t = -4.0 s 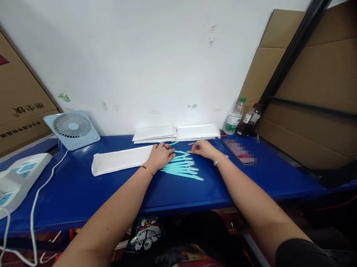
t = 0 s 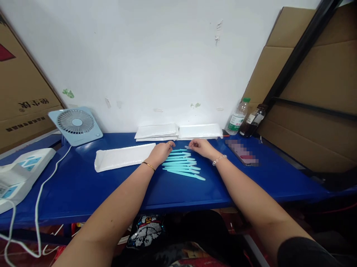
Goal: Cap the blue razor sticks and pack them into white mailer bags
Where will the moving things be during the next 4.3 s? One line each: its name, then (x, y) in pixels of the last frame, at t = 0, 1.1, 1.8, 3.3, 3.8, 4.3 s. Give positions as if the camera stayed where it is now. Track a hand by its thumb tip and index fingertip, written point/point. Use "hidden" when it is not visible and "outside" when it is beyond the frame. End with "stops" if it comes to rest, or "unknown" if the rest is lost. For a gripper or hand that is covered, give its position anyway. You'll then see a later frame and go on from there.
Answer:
bunch of blue razor sticks: (182, 164) (182, 164) (186, 172) (201, 167) (210, 164) (207, 161)
white bubble mailer: (125, 156) (125, 156) (125, 156) (131, 161) (138, 170) (166, 174)
left hand: (171, 149)/(175, 147) (181, 172)/(181, 157) (182, 173)/(183, 169) (122, 166)/(115, 162) (139, 163)/(158, 161) (170, 193)/(180, 154)
right hand: (191, 148)/(189, 149) (184, 176)/(180, 156) (190, 175)/(187, 169) (193, 175)/(195, 175) (202, 172)/(204, 171) (206, 169)/(202, 163)

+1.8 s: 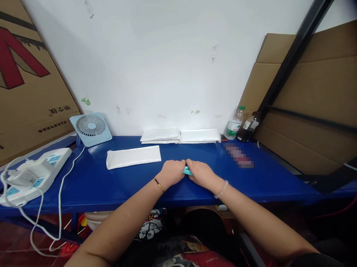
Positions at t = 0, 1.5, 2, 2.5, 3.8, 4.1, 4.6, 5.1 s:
bunch of blue razor sticks: (187, 171) (199, 165) (208, 163) (205, 161) (198, 158) (198, 162) stops
white bubble mailer: (134, 156) (138, 160) (144, 167) (169, 170) (164, 165) (162, 167) stops
left hand: (183, 171)/(183, 168) (131, 163)/(124, 160) (145, 161)/(161, 160) (172, 188)/(181, 154) (179, 170)/(180, 152) (178, 173)/(182, 154) (177, 173)/(181, 154) (177, 175)/(182, 151)
right hand: (190, 173)/(187, 168) (192, 171)/(194, 172) (200, 169)/(202, 170) (204, 167)/(200, 162) (205, 161)/(202, 158) (206, 164)/(203, 164) (207, 161)/(204, 161) (207, 161)/(205, 161)

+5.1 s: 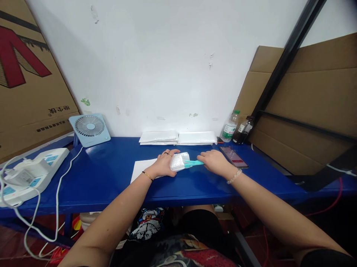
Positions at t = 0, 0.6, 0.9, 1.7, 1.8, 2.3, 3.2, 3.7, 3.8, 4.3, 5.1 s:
bunch of blue razor sticks: (196, 162) (198, 161) (196, 160) (190, 161) (188, 161) (182, 151) hidden hidden hidden hidden hidden
white bubble mailer: (160, 166) (161, 166) (160, 166) (161, 165) (160, 165) (159, 163) (162, 161) (180, 151) (183, 153) (178, 165) (201, 130)
left hand: (175, 175)/(180, 152) (175, 176)/(182, 152) (173, 174)/(181, 151) (174, 173)/(182, 150) (174, 173)/(181, 150) (174, 165)/(174, 142) (179, 162)/(172, 136) (178, 157)/(179, 149) (180, 158)/(182, 152) (177, 161)/(180, 159) (163, 142)/(173, 146)
right hand: (204, 161)/(202, 162) (202, 168)/(202, 168) (199, 166)/(198, 166) (198, 164)/(194, 163) (196, 163)/(191, 161) (186, 155)/(182, 138) (180, 155)/(183, 144) (191, 131)/(187, 126) (193, 126)/(189, 127) (197, 144)/(195, 134) (215, 127)/(215, 129)

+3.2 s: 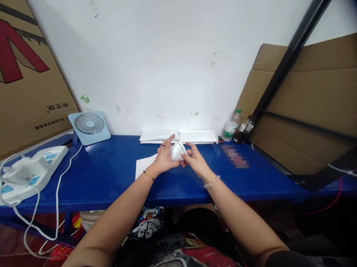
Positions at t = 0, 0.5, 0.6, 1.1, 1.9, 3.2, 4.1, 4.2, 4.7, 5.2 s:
white bubble mailer: (163, 159) (182, 149) (184, 152) (180, 164) (202, 129) (197, 134) stops
white bubble mailer: (158, 135) (158, 135) (158, 135) (158, 135) (158, 135) (158, 135) (158, 135) (160, 134) (167, 149) (174, 147)
left hand: (180, 161)/(174, 135) (180, 156)/(181, 148) (182, 157)/(184, 151) (179, 160)/(182, 158) (165, 141)/(175, 145) unknown
right hand: (182, 154)/(185, 143) (194, 130)/(190, 124) (196, 124)/(193, 126) (200, 143)/(198, 133) (216, 126)/(217, 128) (217, 140)/(217, 135) (182, 137)/(179, 133) (176, 137)/(174, 133) (183, 151)/(179, 152) (193, 146)/(185, 140)

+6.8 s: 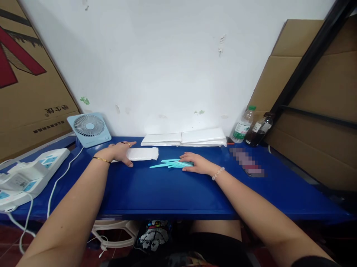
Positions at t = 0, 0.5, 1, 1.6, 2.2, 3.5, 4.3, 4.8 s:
white bubble mailer: (133, 154) (125, 158) stops
bunch of blue razor sticks: (175, 163) (170, 170) stops
left hand: (133, 164)/(137, 143) (175, 163)/(174, 162) (174, 158)/(172, 155) (176, 161)/(175, 161) (175, 158)/(173, 156) (174, 160)/(173, 159) (178, 162)/(176, 162) (171, 159)/(170, 156)
right hand: (184, 171)/(179, 163) (192, 160)/(191, 158) (195, 156)/(196, 154) (193, 160)/(195, 161) (192, 161)/(194, 159) (194, 161)/(198, 162) (192, 162)/(195, 162) (194, 160)/(196, 159)

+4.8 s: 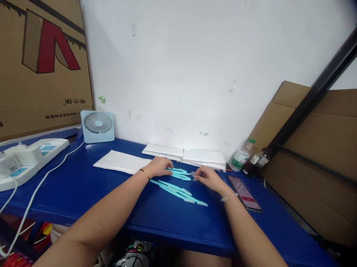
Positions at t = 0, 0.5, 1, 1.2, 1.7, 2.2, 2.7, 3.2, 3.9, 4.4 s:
left hand: (172, 173)/(171, 170) (175, 181)/(174, 181) (164, 186)/(165, 179) (161, 187)/(161, 184) (175, 174)/(174, 172) (182, 194)/(182, 190) (179, 185)/(179, 178) (178, 188)/(180, 191) (173, 169)/(173, 169) (171, 171)/(172, 170)
right hand: (195, 179)/(197, 178) (189, 183)/(190, 184) (198, 173)/(198, 175) (195, 174)/(196, 176) (192, 172)/(192, 174) (203, 206)/(203, 199) (201, 179)/(202, 178) (195, 195)/(196, 193) (204, 179)/(202, 179) (203, 183)/(204, 183)

